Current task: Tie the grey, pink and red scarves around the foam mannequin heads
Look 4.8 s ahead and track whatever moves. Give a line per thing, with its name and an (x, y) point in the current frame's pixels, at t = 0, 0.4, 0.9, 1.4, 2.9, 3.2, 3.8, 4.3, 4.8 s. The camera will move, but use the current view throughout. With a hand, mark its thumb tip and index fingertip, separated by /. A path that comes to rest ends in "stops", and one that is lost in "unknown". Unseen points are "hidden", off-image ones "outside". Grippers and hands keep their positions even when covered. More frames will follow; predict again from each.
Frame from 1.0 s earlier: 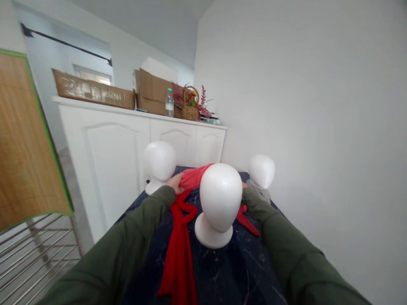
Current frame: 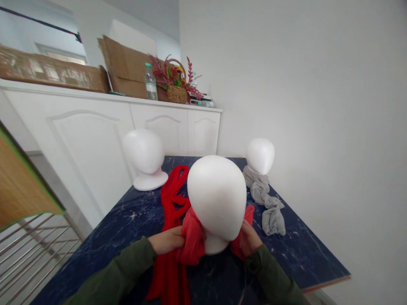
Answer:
pink scarf: (193, 236) (197, 240) (194, 252) (194, 247) (208, 235) (218, 230) (274, 204) (271, 202) (268, 206)
red scarf: (172, 219) (172, 219) (172, 219) (172, 219) (172, 219) (172, 219) (172, 219) (171, 240) (191, 224)
white foam mannequin head: (216, 200) (216, 200) (216, 200) (216, 200) (216, 200) (222, 191) (287, 179) (286, 180) (283, 181)
left hand: (185, 250)/(201, 243) (199, 244)/(206, 241) (204, 256)/(212, 248) (203, 256)/(210, 250) (189, 217)/(198, 218) (194, 225)/(201, 220) (192, 234)/(198, 224) (171, 222)/(176, 211) (199, 256)/(207, 244)
right hand: (235, 224)/(232, 220) (220, 244)/(219, 231) (208, 243)/(204, 237) (193, 258)/(201, 242) (223, 239)/(229, 220) (231, 235)/(236, 217) (284, 208)/(291, 210) (273, 210)/(287, 211) (200, 216)/(190, 230)

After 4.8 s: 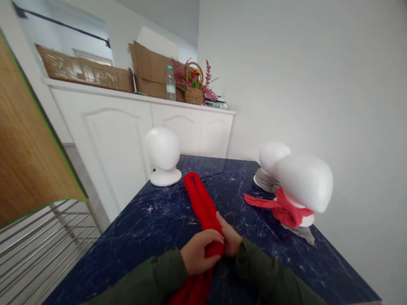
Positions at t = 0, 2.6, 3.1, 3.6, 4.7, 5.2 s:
red scarf: (207, 222) (201, 295) (224, 253) (220, 153) (269, 161) (298, 189)
left hand: (216, 256)/(223, 244) outside/(203, 282) (125, 146)/(123, 152) (171, 159)/(171, 154) (245, 96)/(255, 85) (357, 103)/(355, 92)

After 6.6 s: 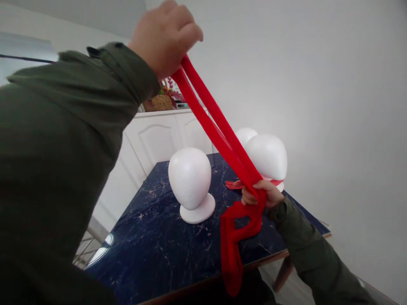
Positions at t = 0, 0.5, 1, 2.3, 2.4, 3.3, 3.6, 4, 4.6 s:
red scarf: (245, 169) (250, 169) (218, 203) (190, 221) (191, 221) (191, 207) stops
right hand: (253, 185)/(241, 185) (245, 157)/(244, 158) (215, 193)/(216, 186) (189, 211)/(192, 206) (189, 209)/(191, 206) (185, 216)/(193, 216) (187, 214)/(198, 216) (189, 218)/(195, 213) (204, 207)/(203, 209)

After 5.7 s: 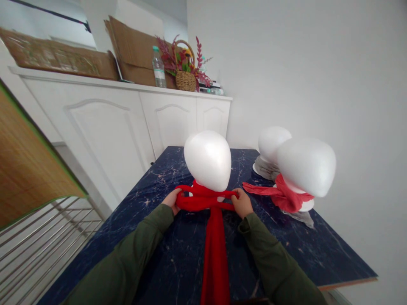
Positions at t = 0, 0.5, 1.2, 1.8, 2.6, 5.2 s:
red scarf: (210, 201) (211, 198) (210, 195) (211, 195) (215, 196) (298, 242)
right hand: (233, 196)/(231, 194) (234, 192)/(231, 192) (236, 186)/(234, 187) (235, 188)/(235, 189) (229, 194)/(229, 196) (196, 199)/(196, 203)

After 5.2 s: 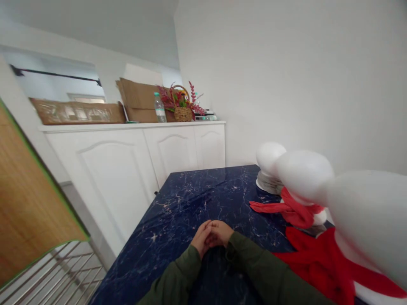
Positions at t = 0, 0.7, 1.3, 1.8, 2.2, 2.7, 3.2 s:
red scarf: (321, 263) (321, 263) (321, 263) (321, 263) (341, 263) (338, 265) (249, 241)
white foam mannequin head: (372, 229) (372, 229) (372, 229) (372, 229) (375, 228) (383, 230) (263, 185)
left hand: (212, 226)/(213, 223) (215, 229)/(215, 223) (214, 228)/(215, 223) (249, 248)/(251, 236) (365, 276)/(339, 227) (358, 284)/(338, 231) (248, 231)/(246, 202)

